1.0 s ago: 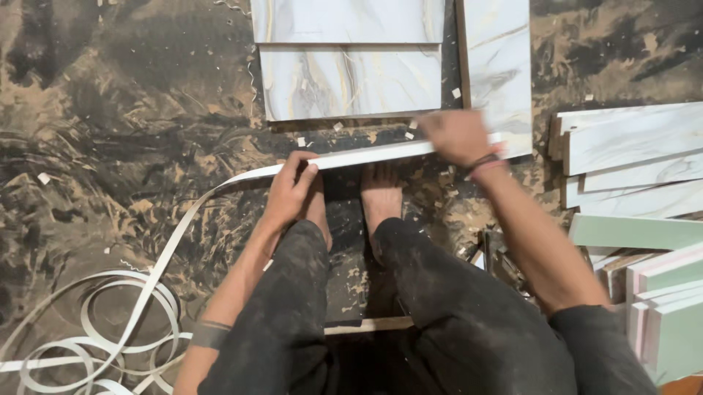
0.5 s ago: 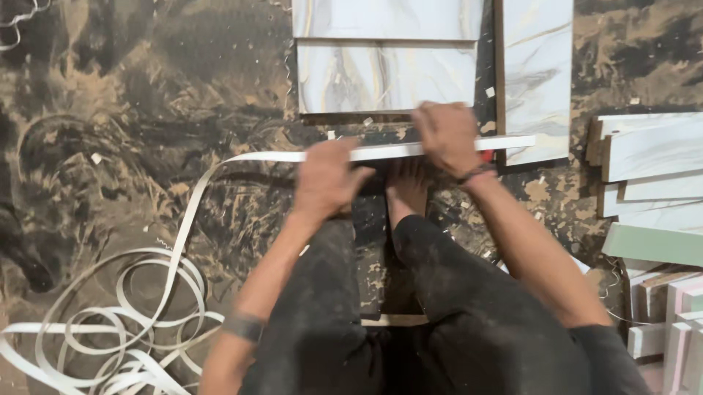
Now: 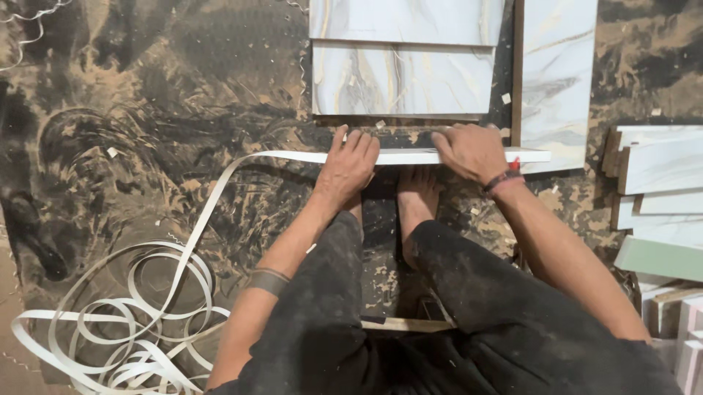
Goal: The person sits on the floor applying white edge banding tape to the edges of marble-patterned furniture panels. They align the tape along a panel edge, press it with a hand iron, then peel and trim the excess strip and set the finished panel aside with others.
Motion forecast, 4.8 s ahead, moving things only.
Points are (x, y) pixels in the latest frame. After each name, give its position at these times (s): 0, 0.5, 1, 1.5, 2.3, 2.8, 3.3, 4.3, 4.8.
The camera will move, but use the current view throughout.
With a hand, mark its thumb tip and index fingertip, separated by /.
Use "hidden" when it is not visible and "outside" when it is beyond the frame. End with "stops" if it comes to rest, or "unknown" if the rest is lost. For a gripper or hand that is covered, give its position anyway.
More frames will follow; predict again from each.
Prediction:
white marble-patterned panel: (439, 157) (457, 160) (437, 156) (440, 158) (435, 148) (435, 155) (435, 150) (444, 162) (428, 161)
long white edge banding tape: (179, 274) (195, 253) (198, 255) (200, 249) (158, 328) (143, 365) (139, 355) stops
metal hand iron with black handle: (565, 282) (565, 282) (565, 282) hidden hidden hidden hidden (608, 227) (584, 196)
left hand: (370, 164)/(373, 138) (370, 167)/(376, 142) (370, 159)/(372, 143) (373, 159)/(376, 147) (413, 162)/(424, 119) (407, 172)/(402, 140) (401, 170)/(403, 144) (400, 156)/(403, 132) (403, 153)/(403, 127)
right hand: (429, 131)/(443, 144) (496, 113)/(501, 128) (367, 136)/(383, 122) (456, 136)/(464, 133) (462, 157)/(461, 134) (456, 153)/(458, 136) (458, 164)/(487, 115) (669, 153)/(636, 151) (605, 46)/(627, 52)

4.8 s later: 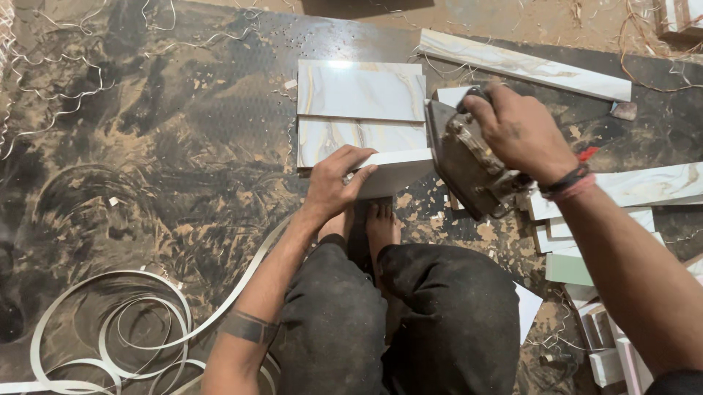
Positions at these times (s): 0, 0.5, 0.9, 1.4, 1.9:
white marble-patterned panel: (390, 173) (368, 181) stops
long white edge banding tape: (154, 335) (142, 340) (137, 346) (134, 348) (132, 349)
metal hand iron with black handle: (475, 159) (400, 159) (387, 163) (385, 167) (387, 170)
right hand: (472, 97)/(487, 105) (395, 101)/(417, 106) (398, 99)/(424, 100) (402, 98)/(430, 99) (404, 100)/(428, 99)

